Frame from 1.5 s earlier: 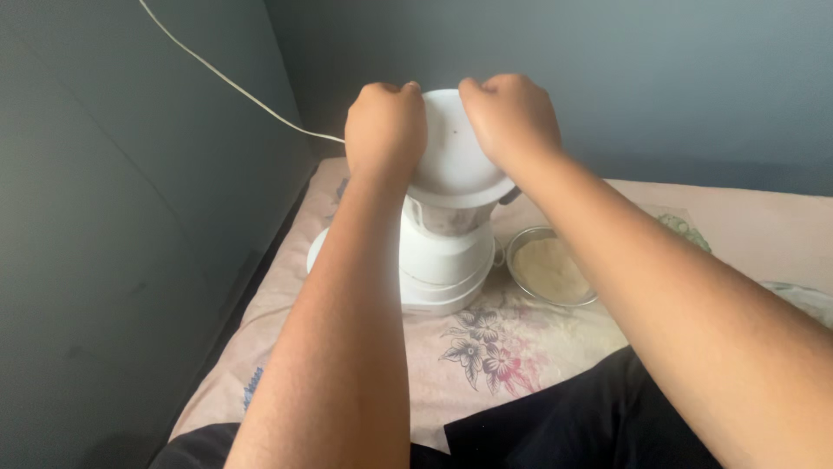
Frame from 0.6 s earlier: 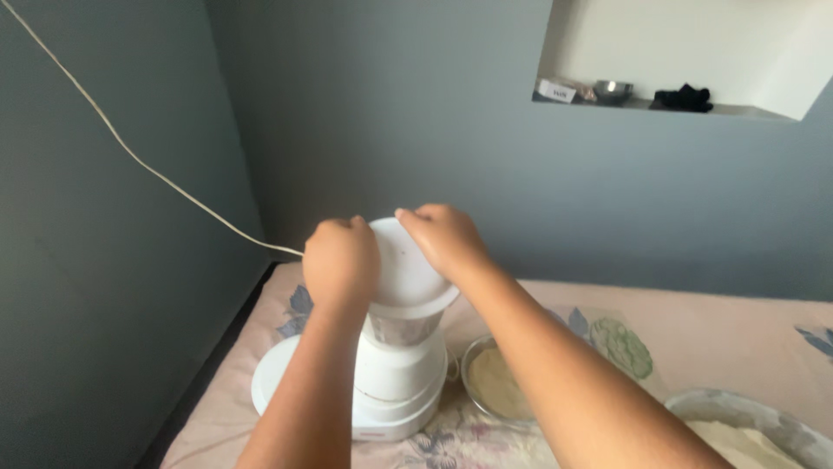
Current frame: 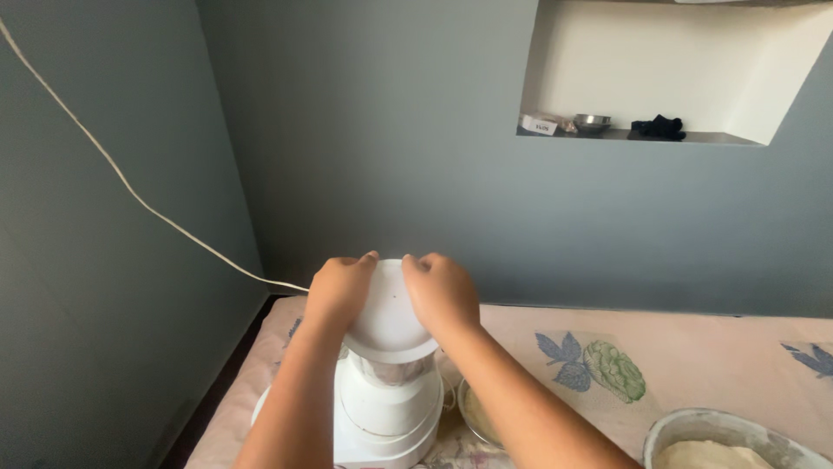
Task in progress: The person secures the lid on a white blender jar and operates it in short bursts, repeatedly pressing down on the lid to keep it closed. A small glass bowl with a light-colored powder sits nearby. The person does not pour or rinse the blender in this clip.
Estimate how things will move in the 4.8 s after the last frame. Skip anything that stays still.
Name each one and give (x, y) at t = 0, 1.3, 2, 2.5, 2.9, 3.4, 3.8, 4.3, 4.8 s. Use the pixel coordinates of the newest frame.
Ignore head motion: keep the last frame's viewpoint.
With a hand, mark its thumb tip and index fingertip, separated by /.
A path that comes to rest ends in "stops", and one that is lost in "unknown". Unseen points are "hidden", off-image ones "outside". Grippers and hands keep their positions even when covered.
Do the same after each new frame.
white blender with lidded steel jar: (391, 367) (398, 372) (400, 374) (416, 350) (404, 363) (406, 370) (411, 369) (413, 367) (401, 371)
left hand: (370, 254)/(368, 274) (357, 267)/(365, 286) (383, 255)/(382, 259) (391, 246)/(387, 249) (403, 248)/(398, 255) (406, 250)/(399, 258) (400, 256)/(391, 265) (399, 253)/(380, 265) (407, 247)/(398, 259)
right hand: (408, 258)/(416, 276) (390, 264)/(405, 273) (404, 259)/(411, 268) (416, 241)/(411, 253) (434, 256)/(424, 262) (432, 260)/(430, 266) (424, 253)/(422, 264) (411, 247)/(410, 266) (425, 249)/(418, 256)

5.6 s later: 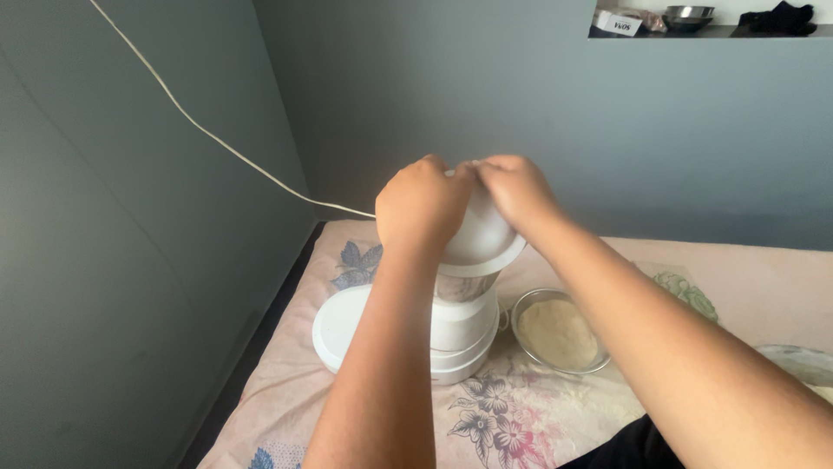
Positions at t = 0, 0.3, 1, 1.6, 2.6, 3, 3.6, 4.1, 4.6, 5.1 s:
left hand: (463, 163)/(442, 184) (455, 164)/(432, 190) (456, 161)/(433, 184) (442, 159)/(425, 183) (434, 160)/(426, 191) (436, 165)/(429, 193) (452, 157)/(435, 175) (444, 163)/(434, 188) (438, 158)/(427, 185) (437, 163)/(422, 186)
right hand: (479, 163)/(469, 175) (468, 163)/(462, 181) (472, 158)/(471, 183) (478, 159)/(480, 186) (467, 157)/(467, 182) (470, 158)/(472, 186) (491, 157)/(493, 185) (480, 157)/(479, 186) stops

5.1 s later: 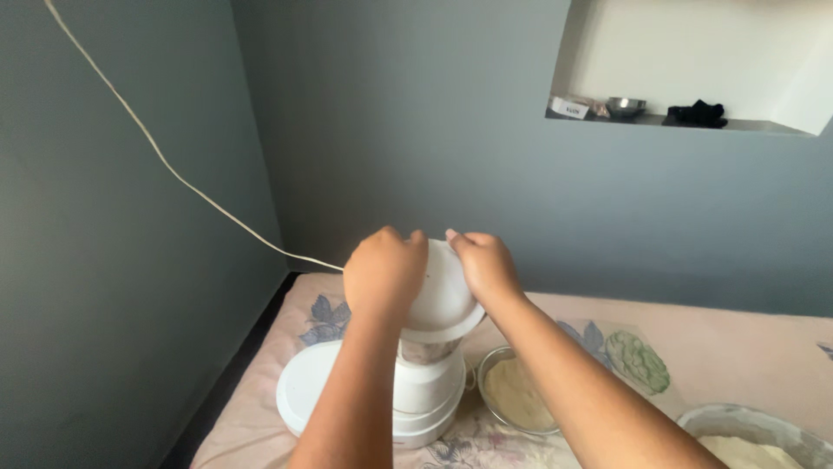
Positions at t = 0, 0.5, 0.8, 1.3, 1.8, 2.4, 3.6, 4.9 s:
left hand: (415, 231)/(400, 251) (410, 238)/(397, 264) (413, 234)/(401, 257) (418, 224)/(405, 242) (415, 226)/(406, 252) (427, 231)/(421, 242) (425, 230)/(400, 251) (412, 238)/(397, 252)
right hand: (449, 230)/(448, 253) (446, 234)/(443, 257) (448, 225)/(444, 245) (454, 225)/(450, 247) (450, 221)/(444, 244) (468, 231)/(460, 249) (452, 224)/(444, 246) (455, 227)/(448, 244)

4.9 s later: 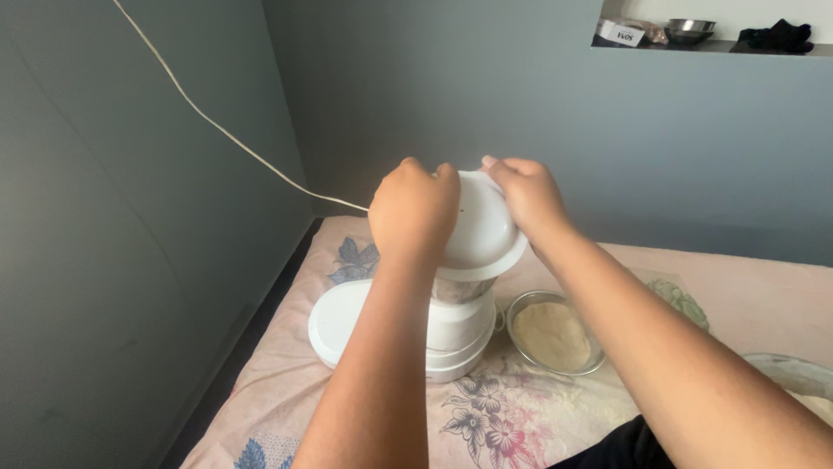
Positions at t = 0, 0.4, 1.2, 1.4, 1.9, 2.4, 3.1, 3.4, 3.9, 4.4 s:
white blender with lidded steel jar: (458, 289) (453, 284) (459, 272) (461, 261) (454, 258) (453, 268) (443, 278) (443, 289) (445, 283) (450, 277)
left hand: (443, 166)/(426, 184) (444, 164)/(430, 182) (451, 143)/(432, 168) (449, 135)/(433, 158) (437, 140)/(427, 160) (432, 147)/(420, 169) (445, 155)/(428, 183) (450, 158)/(437, 179) (443, 155)/(436, 176) (431, 156)/(430, 178)
right hand: (488, 157)/(478, 177) (497, 163)/(495, 188) (458, 141)/(468, 162) (457, 134)/(469, 148) (452, 139)/(467, 154) (449, 147)/(456, 164) (466, 160)/(460, 176) (470, 165)/(466, 180) (466, 161)/(464, 173) (460, 158)/(455, 168)

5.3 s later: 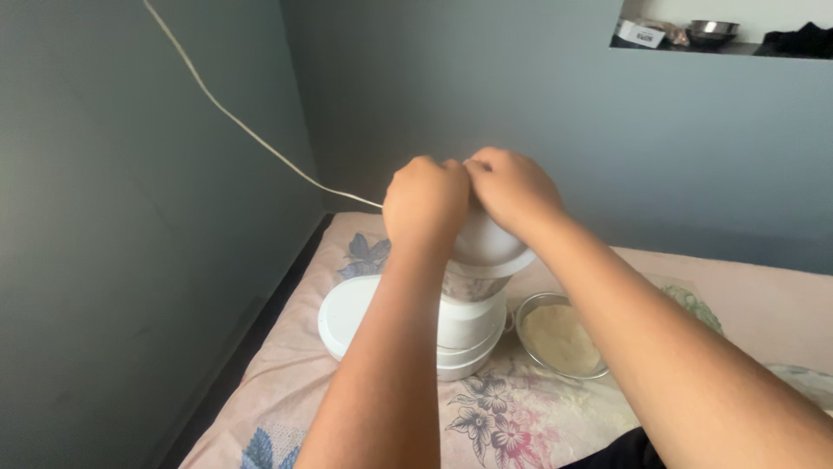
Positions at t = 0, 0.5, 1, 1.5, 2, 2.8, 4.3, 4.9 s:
white blender with lidded steel jar: (469, 288) (467, 295) (467, 295) (471, 280) (468, 279) (468, 296) (464, 288) (468, 310)
left hand: (446, 163)/(443, 186) (466, 165)/(450, 182) (456, 169)/(454, 186) (446, 161)/(441, 182) (451, 161)/(441, 180) (449, 167)/(449, 194) (460, 164)/(446, 178) (470, 195)/(461, 192)
right hand: (471, 166)/(471, 177) (491, 173)/(491, 182) (488, 173)/(488, 178) (473, 163)/(475, 174) (476, 161)/(478, 170) (473, 172)/(474, 176) (481, 168)/(482, 172) (483, 185)/(487, 172)

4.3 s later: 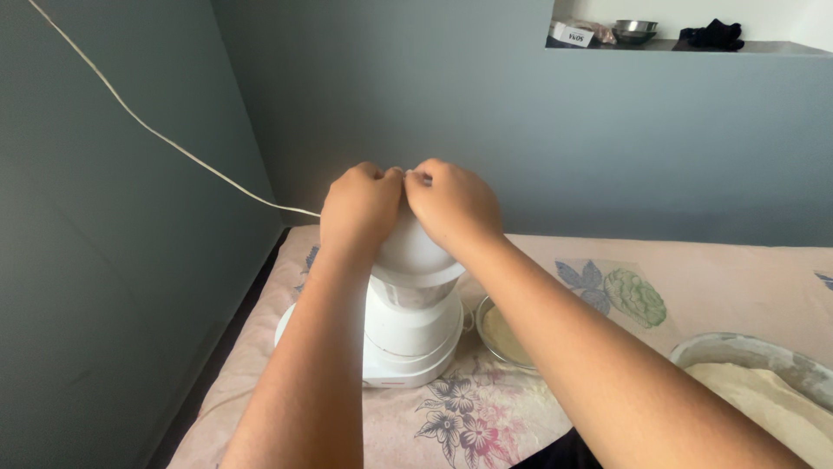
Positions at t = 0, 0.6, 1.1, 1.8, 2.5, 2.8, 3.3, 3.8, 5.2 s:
white blender with lidded steel jar: (411, 294) (413, 317) (424, 304) (409, 294) (416, 299) (411, 303) (413, 294) (414, 294) (412, 286)
left hand: (394, 171)/(385, 185) (406, 202)/(398, 199) (443, 186)/(429, 191) (478, 202)/(431, 190) (486, 214)/(442, 200) (480, 220)/(440, 199) (490, 244)/(458, 212) (494, 225)/(464, 190) (488, 233)/(461, 220)
right hand: (416, 173)/(419, 176) (416, 191)/(420, 177) (462, 177)/(446, 190) (477, 204)/(463, 216) (478, 215)/(459, 224) (474, 221)/(462, 220) (478, 220)/(465, 215) (481, 217)/(467, 210) (482, 208)/(466, 201)

